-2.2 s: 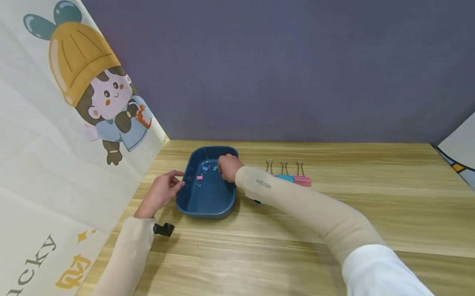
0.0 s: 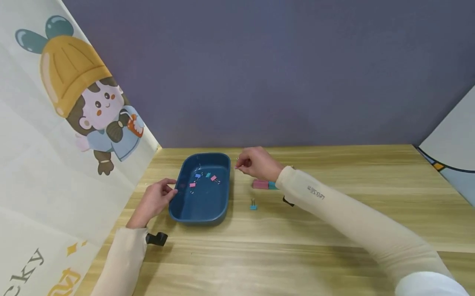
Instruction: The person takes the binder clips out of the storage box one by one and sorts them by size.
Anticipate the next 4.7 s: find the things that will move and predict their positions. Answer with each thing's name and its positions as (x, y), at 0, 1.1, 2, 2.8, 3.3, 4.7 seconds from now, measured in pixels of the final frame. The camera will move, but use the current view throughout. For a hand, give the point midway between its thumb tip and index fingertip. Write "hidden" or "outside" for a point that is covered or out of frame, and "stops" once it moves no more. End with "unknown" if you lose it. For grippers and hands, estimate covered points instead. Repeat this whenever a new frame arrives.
small pink binder clip: (237, 168) (264, 209) (260, 209) stops
right hand: (240, 171) (265, 212) (261, 203) (238, 185) (221, 183) (211, 180)

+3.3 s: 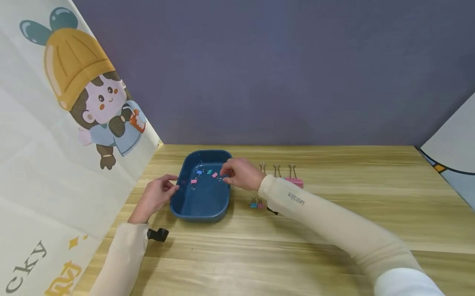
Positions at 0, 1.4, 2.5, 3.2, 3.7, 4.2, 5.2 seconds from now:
small pink binder clip: (215, 174) hidden (208, 187) (207, 181) (226, 180) (248, 192) (270, 210)
right hand: (223, 180) (213, 177) (210, 188) (209, 183) (228, 184) (250, 195) (273, 214)

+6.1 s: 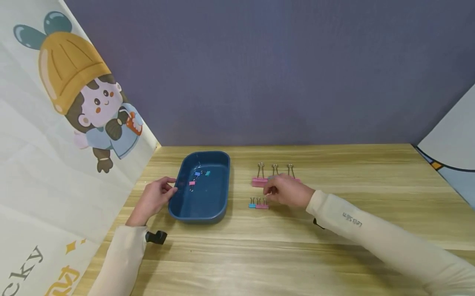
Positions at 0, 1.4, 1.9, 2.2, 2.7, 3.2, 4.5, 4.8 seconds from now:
small teal binder clip: (207, 173) (207, 173) (207, 173) hidden hidden hidden (248, 171) (264, 180)
right hand: (268, 200) (210, 174) (205, 174) (205, 174) (208, 176) (208, 178) (250, 172) (267, 186)

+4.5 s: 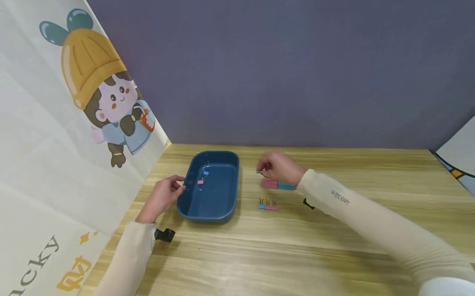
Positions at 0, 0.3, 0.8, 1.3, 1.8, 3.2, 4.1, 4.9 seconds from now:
small teal binder clip: (259, 172) (275, 182) (284, 203) (284, 211) stops
right hand: (261, 174) (277, 188) (286, 206) (285, 213) (283, 213) (248, 183) (213, 177) (203, 186)

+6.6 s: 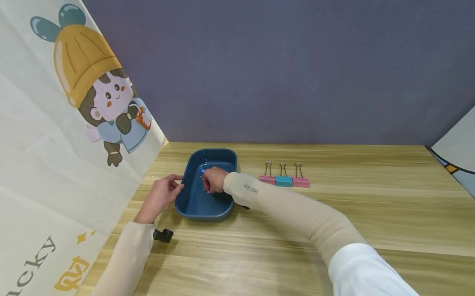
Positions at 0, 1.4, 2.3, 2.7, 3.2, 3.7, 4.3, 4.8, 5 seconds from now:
small pink binder clip: (207, 191) (238, 177) (285, 197) (294, 209) (291, 209) stops
right hand: (210, 193) (240, 179) (287, 200) (297, 213) (293, 212) (290, 212) (288, 194) (261, 180) (249, 175)

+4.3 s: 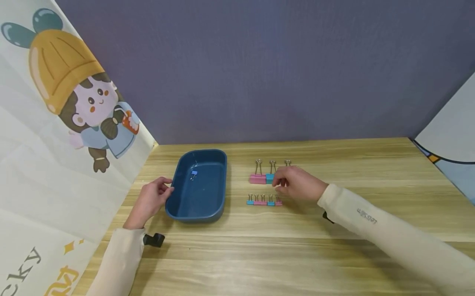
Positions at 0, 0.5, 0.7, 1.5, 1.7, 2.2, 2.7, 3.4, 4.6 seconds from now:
small blue binder clip: (194, 173) (194, 173) (194, 173) (194, 173) (194, 173) (195, 175) (195, 177) (203, 181) (204, 188)
right hand: (277, 191) (249, 179) (237, 174) (207, 173) (204, 174) (196, 177) (195, 180) (203, 182) (206, 188)

